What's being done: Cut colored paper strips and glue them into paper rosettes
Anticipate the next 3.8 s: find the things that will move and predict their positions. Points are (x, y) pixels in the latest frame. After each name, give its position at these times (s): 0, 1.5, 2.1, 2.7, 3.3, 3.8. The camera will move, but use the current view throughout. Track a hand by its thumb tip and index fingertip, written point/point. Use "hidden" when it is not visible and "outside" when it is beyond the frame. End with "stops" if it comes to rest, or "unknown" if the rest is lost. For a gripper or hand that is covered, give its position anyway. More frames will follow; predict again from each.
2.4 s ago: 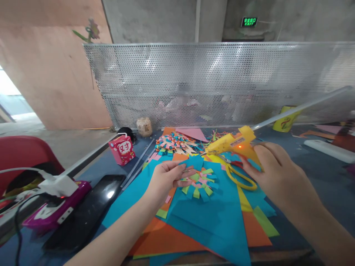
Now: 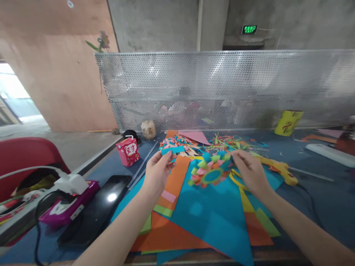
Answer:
multicolored paper rosette: (212, 174) (222, 177) (222, 177) (216, 179) (210, 182) (208, 181)
blue paper strip: (174, 150) (188, 166) (189, 168) (188, 171) (184, 184) (182, 185)
left hand: (173, 151)/(169, 153) (198, 167)/(193, 167) (199, 167)/(198, 163) (186, 158)/(195, 171) (192, 172)/(191, 166) (191, 171)/(190, 164)
right hand: (231, 156)/(227, 162) (230, 151)/(229, 154) (230, 151)/(233, 161) unknown

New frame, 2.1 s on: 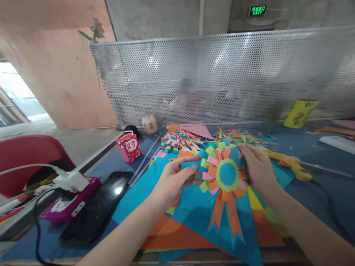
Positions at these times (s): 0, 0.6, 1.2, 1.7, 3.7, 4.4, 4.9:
multicolored paper rosette: (227, 174) (222, 176) (215, 179) (213, 178) hidden (225, 170) (208, 151)
blue paper strip: (191, 165) (190, 167) (186, 182) (184, 183) hidden (195, 161) (181, 151)
left hand: (202, 164)/(201, 159) (188, 154)/(197, 167) (195, 168)/(194, 163) (194, 167)/(193, 160) (219, 189)/(224, 179) (211, 179)/(209, 176) (201, 162)/(196, 158)

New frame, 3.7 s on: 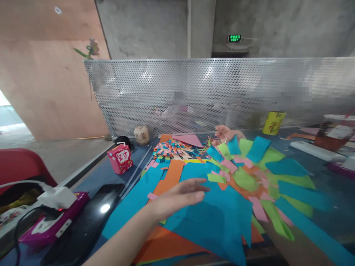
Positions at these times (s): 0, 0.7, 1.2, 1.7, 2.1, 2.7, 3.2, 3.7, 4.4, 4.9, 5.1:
multicolored paper rosette: hidden (209, 175) (195, 159) (189, 169) (193, 164) (191, 168) (188, 163) (189, 161) (190, 162) (199, 158) (200, 157)
blue paper strip: hidden (185, 169) (172, 160) hidden hidden hidden hidden hidden hidden hidden hidden
left hand: (204, 193)/(210, 184) (198, 185)/(197, 183) (189, 169)/(186, 166) (190, 178)/(187, 161) (189, 172)/(192, 163) (192, 173)/(188, 160) (178, 163)/(174, 152) (192, 176)/(191, 153) (193, 168)/(177, 146) (198, 181)/(199, 169) (193, 180)/(195, 168)

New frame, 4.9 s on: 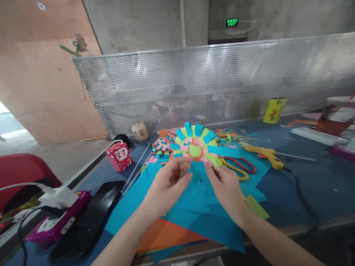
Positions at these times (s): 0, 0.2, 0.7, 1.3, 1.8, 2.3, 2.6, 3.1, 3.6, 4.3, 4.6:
multicolored paper rosette: (195, 151) (196, 150) (193, 151) (193, 154) (187, 159) (188, 159) (190, 157) (190, 158) (193, 157) (196, 154) (200, 150)
left hand: (194, 173)/(195, 162) (189, 173)/(191, 161) (191, 168)/(194, 146) (199, 172)/(209, 151) (168, 151)/(161, 139) (181, 155)/(189, 152) (189, 162)/(195, 143) (188, 160)/(193, 139) (192, 160)/(184, 134) (177, 158)/(172, 142) (154, 167)/(160, 156)
right hand: (206, 163)/(207, 178) (207, 162)/(211, 179) (203, 169)/(196, 174) (202, 172)/(197, 178) (200, 170)/(210, 187) (201, 170)/(207, 187) (200, 174)/(200, 187) (199, 179)/(189, 177) (201, 173)/(198, 181) (208, 165)/(216, 183) (212, 165)/(219, 183)

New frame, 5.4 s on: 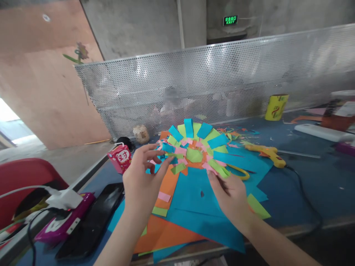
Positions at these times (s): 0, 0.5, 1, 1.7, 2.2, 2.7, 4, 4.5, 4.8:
left hand: (173, 158)/(159, 146) (172, 154)/(150, 135) (174, 157)/(152, 134) (169, 159)/(149, 135) (172, 162)/(158, 136) (172, 161)/(161, 135) (160, 161)/(149, 141) (182, 175)/(186, 163) (196, 173)/(203, 153)
right hand: (209, 172)/(207, 183) (210, 172)/(210, 187) (211, 171)/(224, 192) (210, 170)/(221, 189) (207, 178)/(202, 185) (207, 182)/(196, 182) (210, 172)/(206, 179) (207, 172)/(202, 179) (208, 174)/(198, 172)

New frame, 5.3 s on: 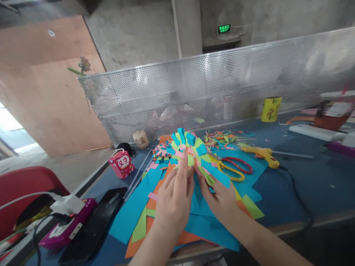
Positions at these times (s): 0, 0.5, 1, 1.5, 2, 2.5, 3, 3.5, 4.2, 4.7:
multicolored paper rosette: (190, 159) (190, 158) (190, 172) stops
left hand: (190, 176)/(189, 154) (181, 171)/(178, 157) (168, 173)/(163, 157) (181, 169)/(177, 162) (181, 174)/(183, 165) (177, 179)/(179, 175) (184, 187)/(191, 176) (187, 189)/(188, 176) (189, 187)/(185, 175) (190, 189)/(191, 178)
right hand: (201, 178)/(191, 172) (203, 173)/(200, 182) (198, 172)/(205, 154) (195, 176)/(187, 172) (196, 176)/(187, 172) (201, 171)/(194, 173) (195, 175)/(185, 175) (195, 186)/(186, 189) (195, 190)/(189, 198) (195, 192)/(189, 196)

